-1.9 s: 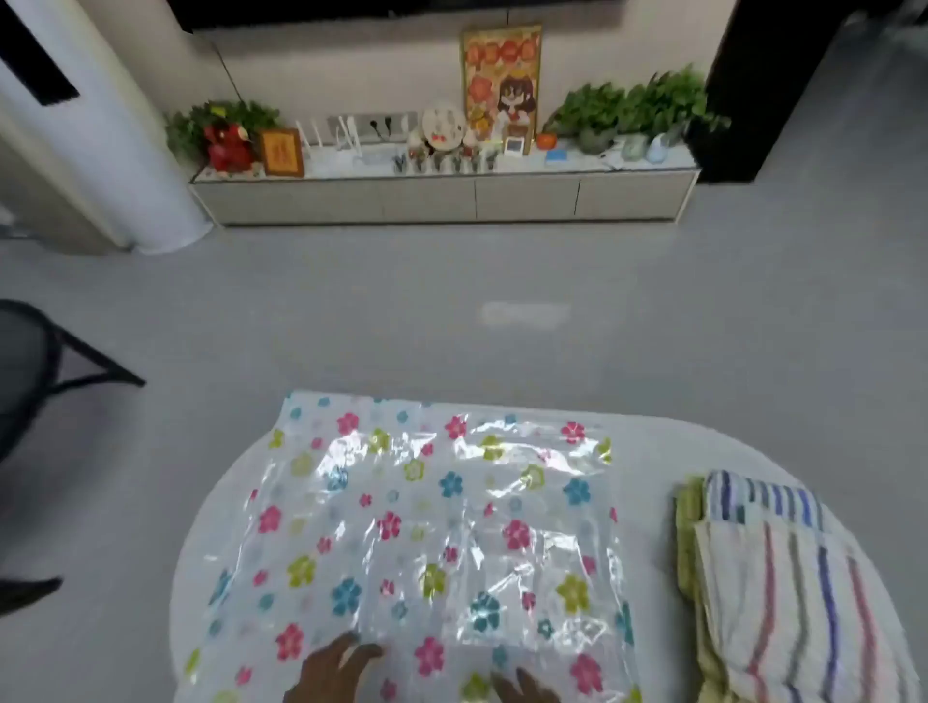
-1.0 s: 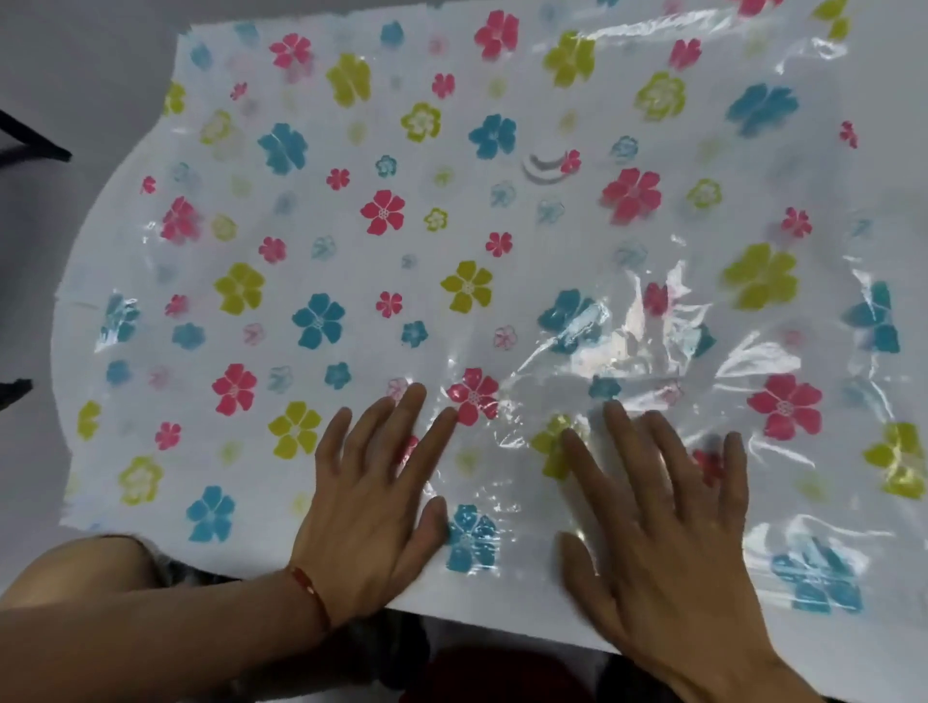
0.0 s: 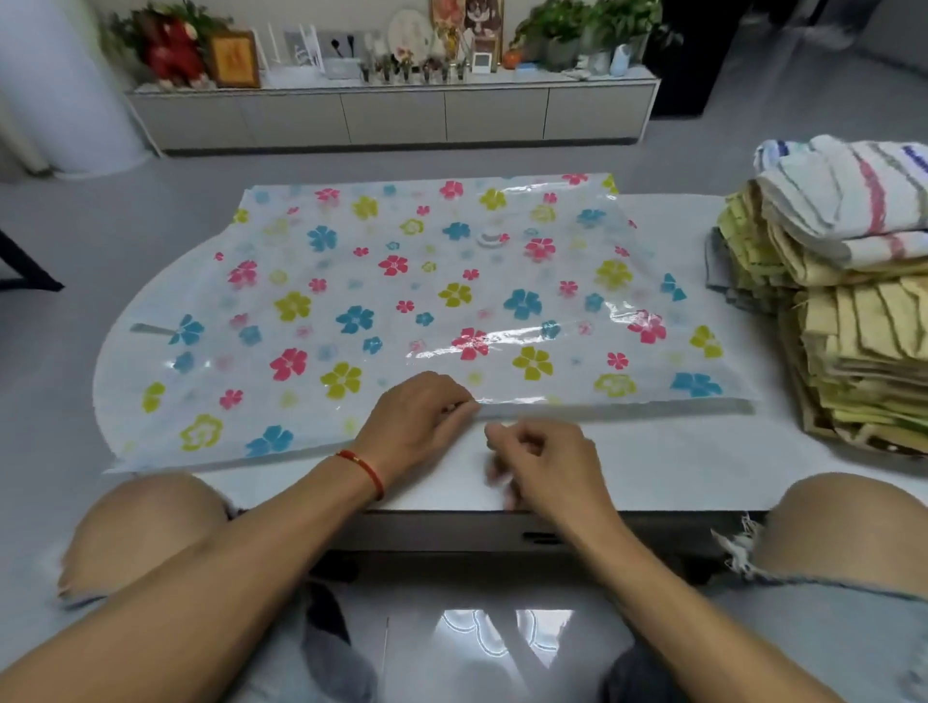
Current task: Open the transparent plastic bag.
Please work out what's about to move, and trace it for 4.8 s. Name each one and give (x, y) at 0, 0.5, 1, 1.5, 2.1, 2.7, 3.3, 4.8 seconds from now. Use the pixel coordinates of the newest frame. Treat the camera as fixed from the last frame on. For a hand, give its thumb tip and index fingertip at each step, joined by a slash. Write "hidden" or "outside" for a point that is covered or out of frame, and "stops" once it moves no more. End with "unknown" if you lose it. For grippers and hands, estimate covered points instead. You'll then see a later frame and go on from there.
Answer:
transparent floral plastic bag: (435, 297) (434, 296) (433, 302) (434, 300) (432, 305) (417, 300) (407, 295) (405, 301)
left hand: (475, 401)/(469, 408) (471, 401)/(487, 394) (477, 408)/(482, 400) (475, 400)/(478, 402) (469, 409)/(460, 421) (474, 421)/(494, 385) (473, 416)/(463, 326) (459, 417)/(424, 319)
right hand: (493, 422)/(494, 455) (488, 407)/(479, 428) (488, 406)/(478, 422) (488, 411)/(479, 423) (500, 425)/(491, 445) (478, 429)/(480, 431) (507, 395)/(492, 361) (654, 410)/(675, 371)

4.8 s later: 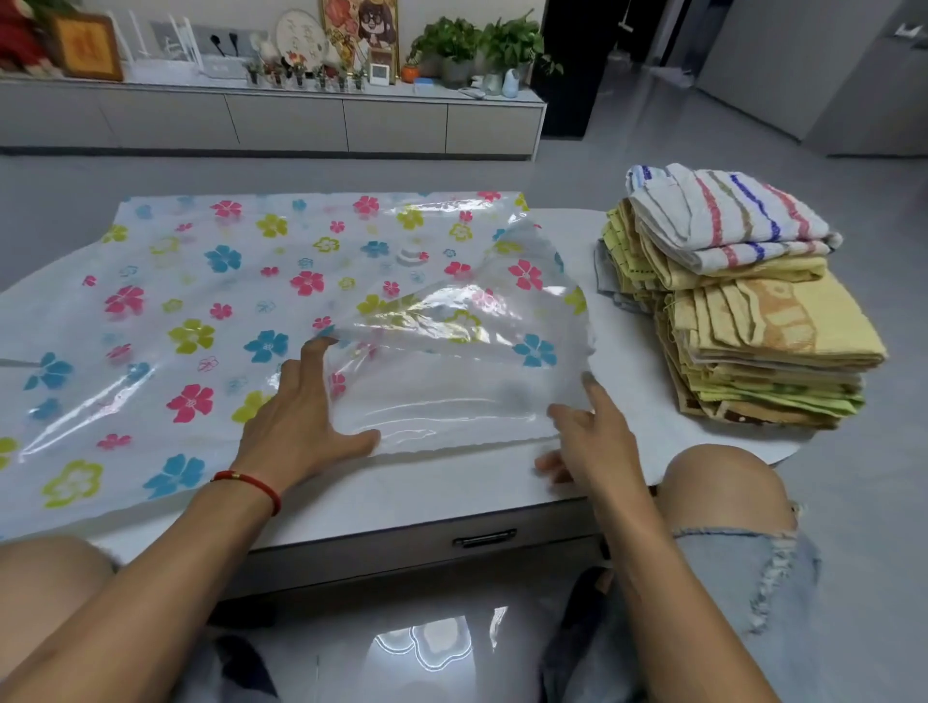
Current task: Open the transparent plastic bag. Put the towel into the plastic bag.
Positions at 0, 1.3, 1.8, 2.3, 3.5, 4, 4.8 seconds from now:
transparent floral plastic bag: (312, 319) (370, 309) (384, 314) (386, 309) (337, 322) (340, 333) (356, 311)
white towel with red, brown and blue stripes: (729, 215) (729, 215) (729, 215) (729, 215) (729, 215) (752, 199) (772, 193)
left hand: (378, 440)/(333, 340) (170, 332)/(209, 331) (175, 402)/(203, 397) (139, 408)/(221, 361) (331, 343)/(365, 284) (384, 308)/(392, 218) (415, 275)/(404, 174)
right hand: (562, 414)/(578, 375) (333, 467)/(330, 475) (258, 462)/(248, 476) (229, 474)/(186, 431) (373, 419)/(393, 357) (731, 202)/(713, 197) (764, 162)/(728, 143)

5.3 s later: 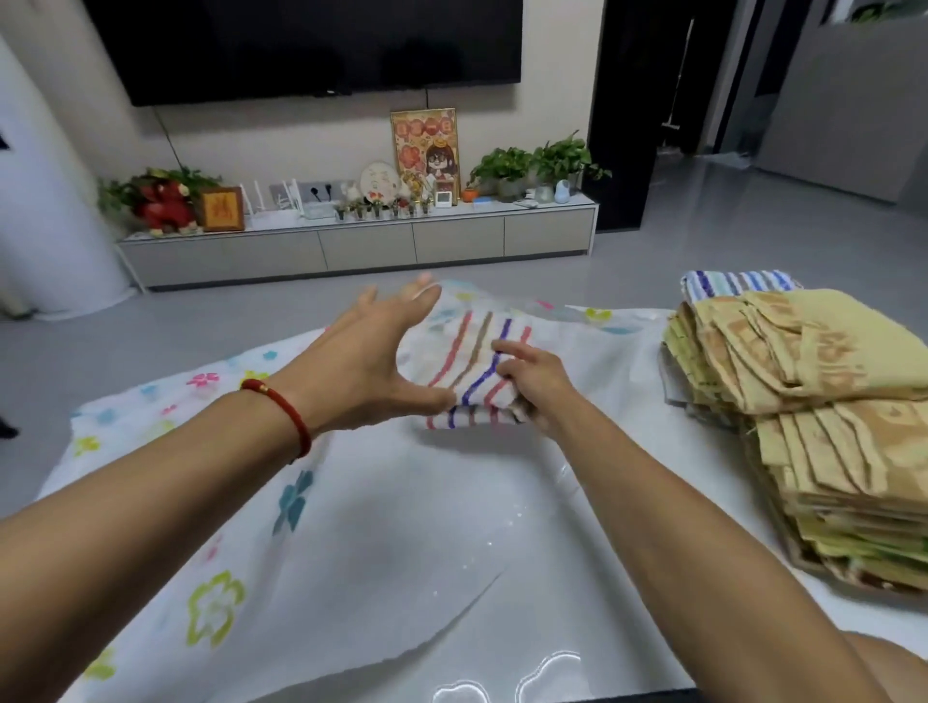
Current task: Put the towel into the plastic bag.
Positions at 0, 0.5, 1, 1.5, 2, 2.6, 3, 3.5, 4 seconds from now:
transparent floral plastic bag: (341, 464) (367, 456) (383, 439) (387, 402) (330, 465) (317, 494) (331, 498) (406, 484) (351, 474)
yellow towel with orange lettering: (812, 344) (812, 344) (812, 344) (783, 350) (578, 485) (404, 399) (375, 433) stops
left hand: (461, 397)/(438, 275) (445, 418)/(449, 302) (456, 393)/(451, 305) (421, 473)/(430, 407) (411, 392)/(406, 301) (384, 415)/(397, 322) (394, 420)/(403, 330) (415, 462)/(418, 386) (364, 550)/(374, 485)
right hand: (504, 376)/(490, 353) (490, 355)/(491, 344) (754, 332)/(733, 332) (814, 347)/(810, 301) (585, 428)/(548, 414) (370, 428)/(383, 405) (399, 465)/(395, 433) (908, 432)/(909, 392) (894, 417)/(855, 357)

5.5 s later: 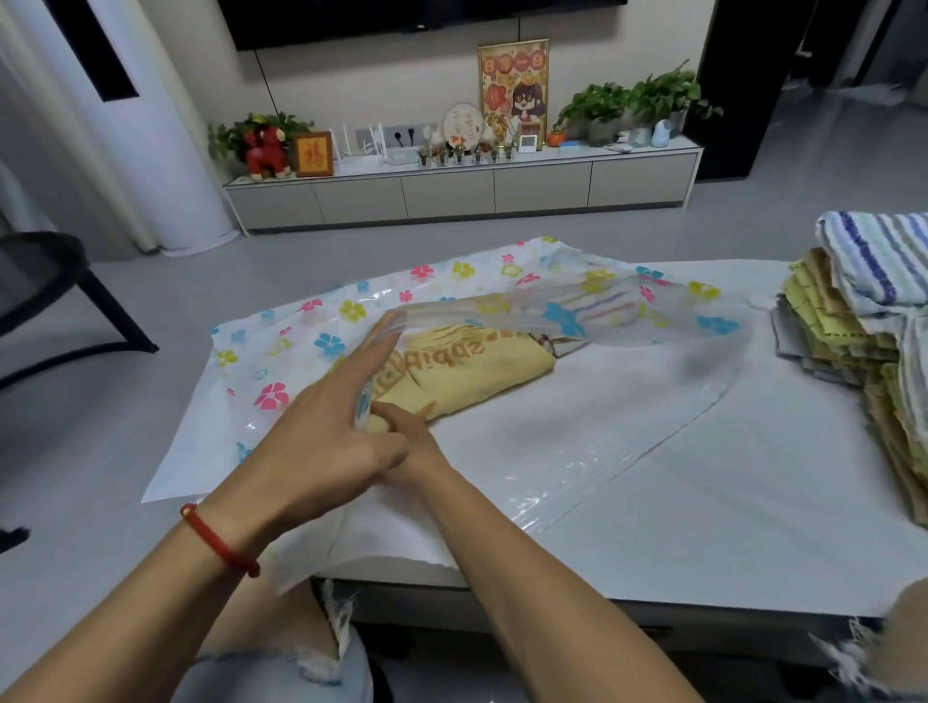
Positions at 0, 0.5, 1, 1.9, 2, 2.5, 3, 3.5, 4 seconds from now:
transparent floral plastic bag: (457, 384) (468, 394) (461, 388) (432, 412) (433, 439) (486, 426) (491, 407) (475, 394) (480, 366)
yellow towel with orange lettering: (392, 388) (374, 382) (369, 387) (375, 418) stops
white towel with pastel stripes: (914, 377) (914, 377) (914, 377) (914, 377) (914, 377) (914, 377) outside (569, 357) (573, 298)
left hand: (393, 443)/(411, 311) (346, 446)/(388, 315) (342, 439)/(375, 314) (417, 407)/(434, 324) (466, 393)/(479, 326) (584, 400)/(596, 351) (575, 324)/(578, 255) (581, 260)/(589, 182) (573, 259)/(575, 186)
right hand: (367, 440)/(369, 406) (354, 433)/(347, 427) (321, 444)/(299, 417) (470, 459)/(446, 451) (560, 458)/(536, 457) outside outside (594, 353)/(570, 307) (580, 315)/(596, 292)

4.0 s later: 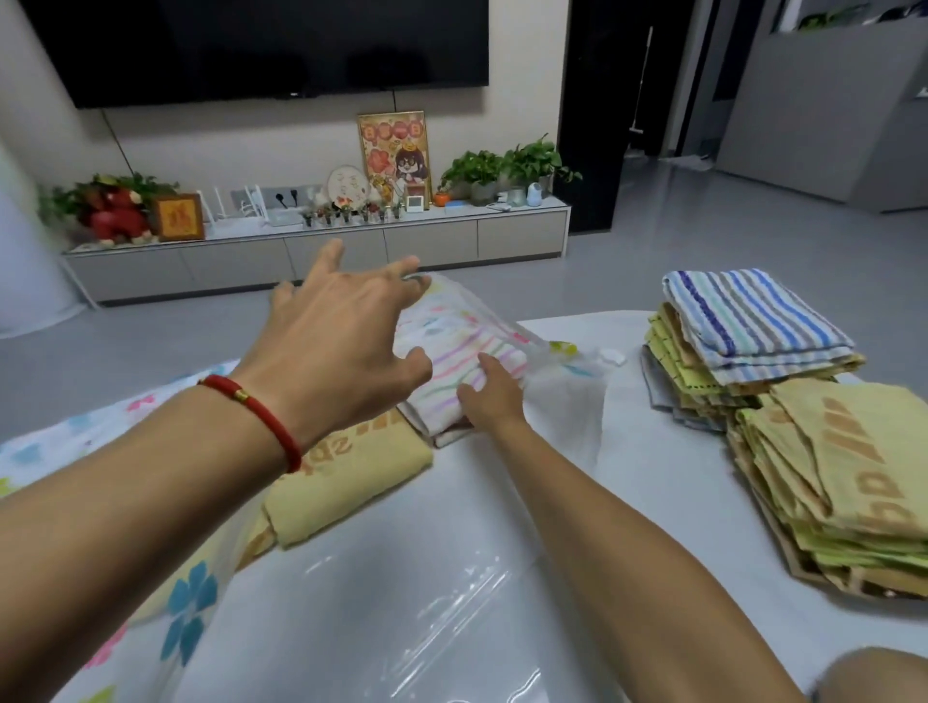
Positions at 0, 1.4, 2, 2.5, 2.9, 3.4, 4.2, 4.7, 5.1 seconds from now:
transparent floral plastic bag: (326, 493) (273, 554) (274, 544) (284, 562) (361, 562) (360, 541) (241, 574) (261, 553) (265, 556)
yellow towel with orange lettering: (856, 449) (501, 590) (348, 450) (335, 455) stops
green and yellow checked towel: (856, 548) (856, 548) (856, 548) (856, 548) (856, 548) outside (303, 633) (177, 514) (179, 544)
left hand: (427, 349)/(423, 267) (330, 453)/(357, 330) (338, 444)/(346, 319) (399, 482)/(417, 386) (443, 489)/(449, 414) (306, 573)/(329, 521) (144, 641)/(199, 432) (118, 603)/(186, 416) (186, 565)/(215, 416)
right hand: (465, 387)/(481, 359) (524, 516)/(486, 497) (360, 464)/(333, 437) (570, 524)/(547, 514) (913, 476)/(920, 459) (918, 484)/(874, 432) (357, 528)/(317, 474) (121, 572)/(168, 512) (291, 527)/(288, 509)

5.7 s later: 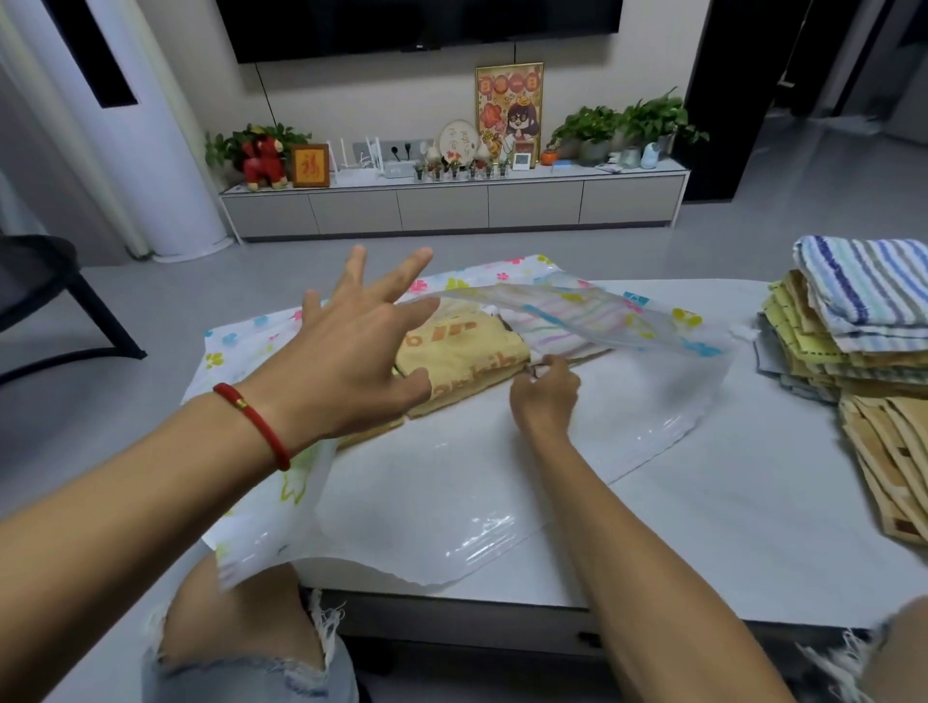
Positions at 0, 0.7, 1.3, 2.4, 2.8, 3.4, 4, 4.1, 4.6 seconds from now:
transparent floral plastic bag: (450, 406) (468, 425) (502, 407) (496, 402) (513, 386) (514, 378) (525, 405) (523, 412) (522, 415)
tan brown towel: (892, 464) (892, 464) outside (674, 352) (617, 343) (625, 357) (656, 377) stops
left hand: (425, 370)/(440, 306) (588, 380)/(582, 350) (622, 352)/(610, 282) (635, 292)/(615, 228) (617, 309)/(643, 257) (607, 328)/(632, 250) (613, 391)/(636, 300) (609, 394)/(632, 308) (579, 390)/(572, 347)
right hand: (525, 379)/(542, 364) (756, 409)/(747, 419) outside (628, 379)/(640, 362) (592, 357)/(617, 335) (594, 360)/(624, 346) outside outside outside

